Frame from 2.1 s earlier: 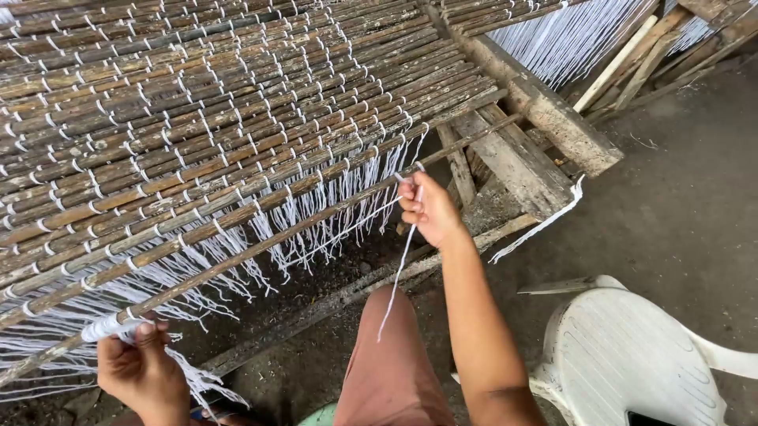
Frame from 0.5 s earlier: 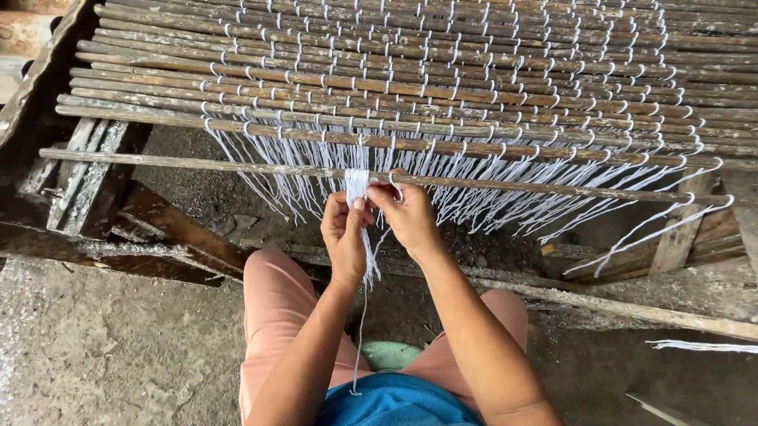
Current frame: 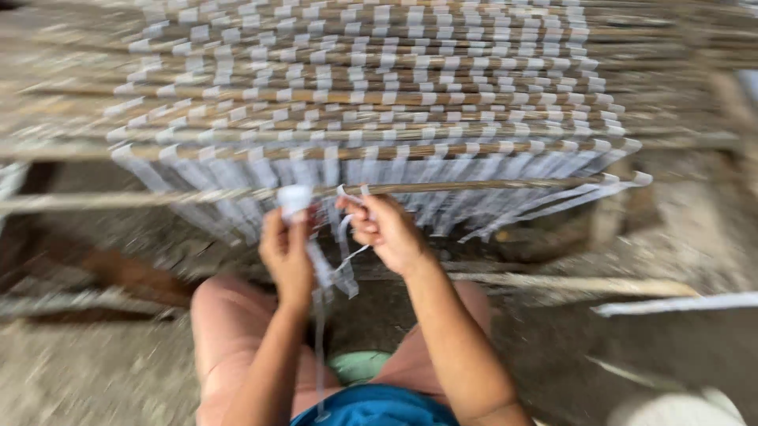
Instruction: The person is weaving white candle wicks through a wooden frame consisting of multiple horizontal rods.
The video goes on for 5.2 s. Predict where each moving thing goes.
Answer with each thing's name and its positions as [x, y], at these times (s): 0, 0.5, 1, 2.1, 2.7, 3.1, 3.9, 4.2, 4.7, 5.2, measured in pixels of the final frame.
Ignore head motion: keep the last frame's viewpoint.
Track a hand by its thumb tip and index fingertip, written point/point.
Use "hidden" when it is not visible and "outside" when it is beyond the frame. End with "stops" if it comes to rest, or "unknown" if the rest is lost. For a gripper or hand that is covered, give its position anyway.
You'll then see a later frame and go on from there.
right hand: [359, 196]/[349, 203] [544, 189]/[533, 202] [471, 224]/[461, 233] [351, 201]/[347, 189] [312, 195]/[315, 202] [343, 198]/[327, 204] [487, 193]/[453, 210] [427, 227]/[424, 234] [424, 242]/[428, 252] [325, 223]/[324, 217]

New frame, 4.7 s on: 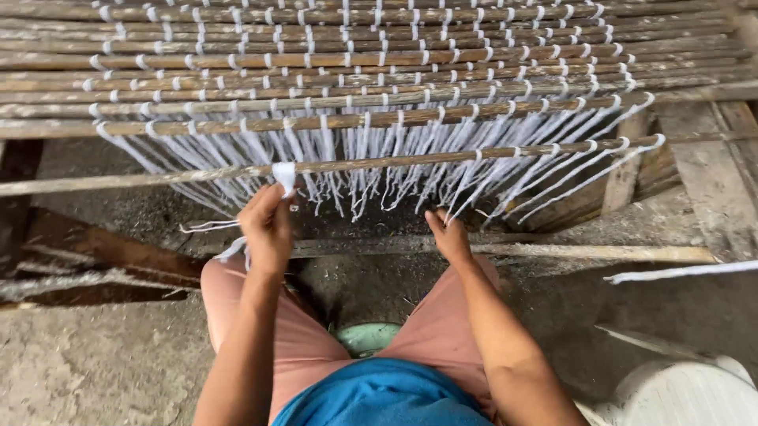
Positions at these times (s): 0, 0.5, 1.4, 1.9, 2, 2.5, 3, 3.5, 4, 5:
long wooden rod: [352, 163] [356, 165] [353, 165] [330, 168] [328, 168] [335, 171] [339, 168] [335, 167] [332, 165] [325, 169]
bunch of white candle wicks: [282, 186] [291, 188] [289, 187] [267, 190] [267, 190] [270, 191] [274, 188] [270, 189] [272, 191] [257, 185]
left hand: [293, 190]/[300, 201] [285, 193]/[296, 188] [289, 195]/[296, 192] [266, 188]/[271, 192] [268, 187]/[274, 193] [268, 192]/[277, 196] [272, 192]/[282, 193] [265, 199]/[273, 195] [270, 203]/[279, 200] [257, 190]/[268, 193]
right hand: [427, 214]/[432, 224] [323, 196]/[321, 190] [299, 189]/[302, 180] [372, 166]/[368, 169] [396, 167]/[383, 173] [441, 154]/[392, 180] [375, 285]/[390, 285] [281, 191]/[280, 181] [279, 194]/[280, 184] [335, 186]/[314, 211]

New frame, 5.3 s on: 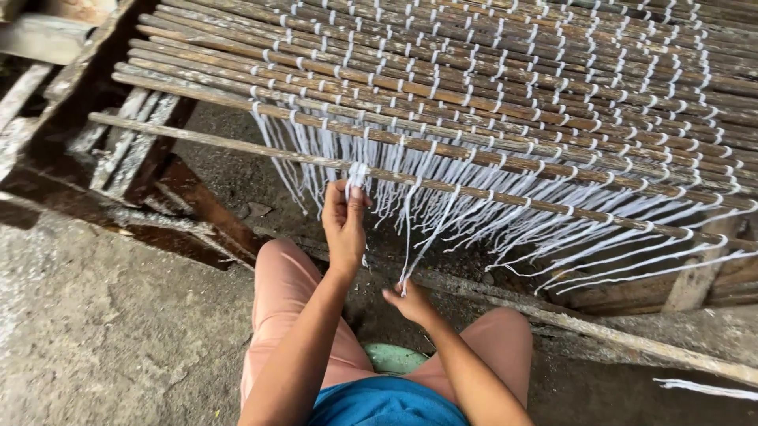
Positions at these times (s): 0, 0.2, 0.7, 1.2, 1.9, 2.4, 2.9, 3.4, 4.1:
long wooden rod: [419, 182] [422, 183] [421, 180] [412, 179] [412, 180] [404, 180] stops
bunch of white candle wicks: [355, 182] [356, 184] [354, 185] [327, 181] [325, 180] [324, 179] [321, 181] [258, 160] [258, 167]
left hand: [354, 188]/[360, 188] [349, 194]/[359, 196] [349, 195]/[353, 196] [325, 188]/[335, 190] [326, 186]/[334, 190] [324, 184]/[331, 190] [307, 195]/[318, 196] [248, 167]/[259, 167] [259, 179]/[266, 181]
right hand: [383, 293]/[397, 290] [383, 316]/[388, 325] [371, 184]/[371, 183] [331, 190]/[335, 171] [381, 177]/[354, 186] [347, 268]/[354, 274] [340, 231]/[334, 249] [314, 192]/[305, 195] [317, 205]/[311, 193]

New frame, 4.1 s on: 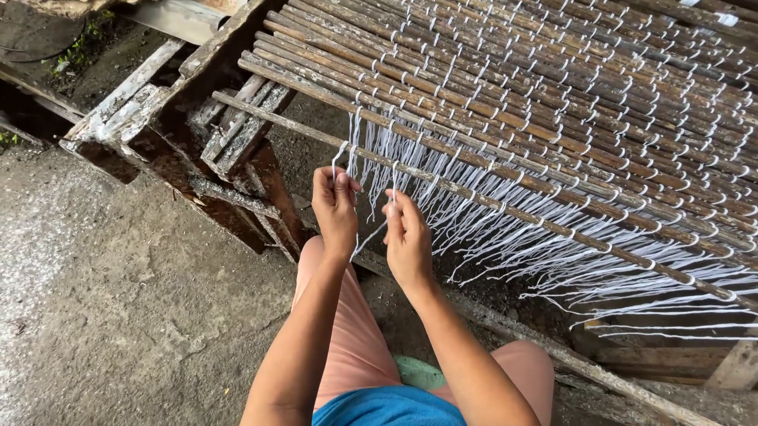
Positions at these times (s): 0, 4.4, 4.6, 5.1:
long wooden rod: [476, 196] [531, 193] stops
long wooden rod: hidden [540, 159] [488, 192] [499, 218]
bunch of white candle wicks: hidden [487, 182] [430, 205] [419, 220]
left hand: [340, 174]/[346, 177] [520, 137]/[547, 154] [451, 174]/[476, 181] [427, 206]/[443, 192]
right hand: [393, 209]/[388, 196] [721, 230]/[701, 201] [690, 266]/[682, 248] [610, 271]/[612, 255]

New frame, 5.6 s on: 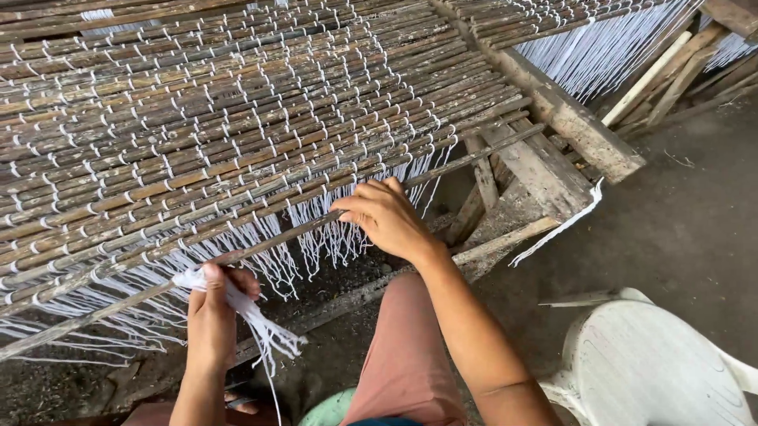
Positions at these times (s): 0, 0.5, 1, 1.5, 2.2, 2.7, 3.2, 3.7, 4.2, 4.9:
bunch of white candle wicks: [225, 293] [212, 283] [224, 287] [218, 289] [214, 293] [212, 292] [210, 289] [208, 286] [202, 289] [199, 291]
left hand: [209, 265]/[252, 282] [223, 292]/[207, 283] [223, 295]/[235, 291] [232, 286]/[233, 283] [225, 295]/[226, 290] [232, 289]/[224, 286] [221, 290]/[226, 289] [219, 279]/[219, 279] [204, 277]/[212, 278] [219, 276]/[219, 283]
right hand: [344, 219]/[331, 208] [354, 222]/[346, 209] [228, 280]/[226, 276] [242, 276]/[238, 271] [258, 267]/[252, 265] [233, 290]/[232, 286] [259, 274]/[252, 257] [249, 270]/[242, 270] [273, 253]/[263, 256] [259, 259]/[254, 258]

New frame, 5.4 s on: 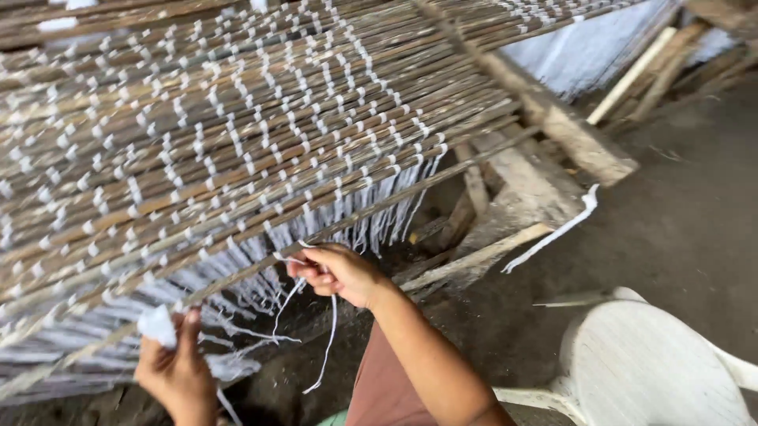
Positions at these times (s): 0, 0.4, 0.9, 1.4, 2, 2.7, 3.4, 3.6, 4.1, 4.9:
long wooden rod: [243, 273] [240, 276] [242, 279] [238, 274] [239, 270] [226, 282] [232, 278] stops
bunch of white candle wicks: [166, 334] [159, 336] [163, 335] [179, 321] [179, 321] [149, 341] [158, 334] [167, 333] stops
left hand: [192, 315]/[186, 317] [192, 313]/[183, 322] [196, 312]/[192, 317] [171, 326]/[180, 316] [174, 325]/[179, 321] [154, 337]/[155, 351] [163, 334]/[163, 348] [168, 333]/[170, 334] [171, 332]/[175, 329] [165, 342]/[177, 337]
right hand: [303, 257]/[290, 271] [423, 190]/[418, 202] [439, 184]/[417, 206] [287, 338]/[295, 349] [201, 305]/[200, 298] [368, 219]/[357, 230] [390, 216]/[364, 235] [347, 280]/[345, 295] [185, 329]/[183, 320] [187, 315]/[184, 311]

